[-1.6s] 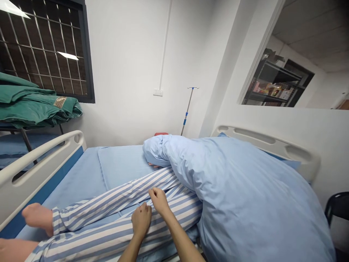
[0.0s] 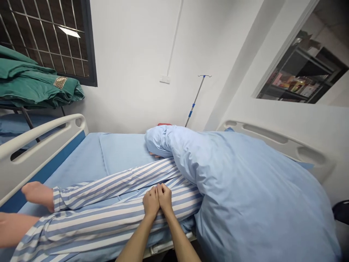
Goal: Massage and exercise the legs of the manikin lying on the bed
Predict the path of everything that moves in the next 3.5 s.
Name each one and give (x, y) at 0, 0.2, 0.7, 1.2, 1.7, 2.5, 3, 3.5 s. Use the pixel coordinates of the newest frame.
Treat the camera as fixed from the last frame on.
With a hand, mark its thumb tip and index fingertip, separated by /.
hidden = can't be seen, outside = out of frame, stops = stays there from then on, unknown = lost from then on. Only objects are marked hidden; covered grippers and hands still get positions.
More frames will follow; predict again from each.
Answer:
left hand: (156, 190)/(156, 191) (156, 190)/(157, 191) (158, 190)/(158, 194) (158, 191)/(158, 197) (171, 173)/(171, 181) (159, 192)/(162, 198) (100, 208)/(101, 213) (13, 201)/(19, 200)
right hand: (159, 185)/(161, 193) (159, 185)/(161, 193) (162, 182)/(164, 190) (164, 185)/(164, 192) (172, 180)/(168, 187) (164, 183)/(167, 191) (160, 186)/(162, 193) (121, 193)/(121, 191)

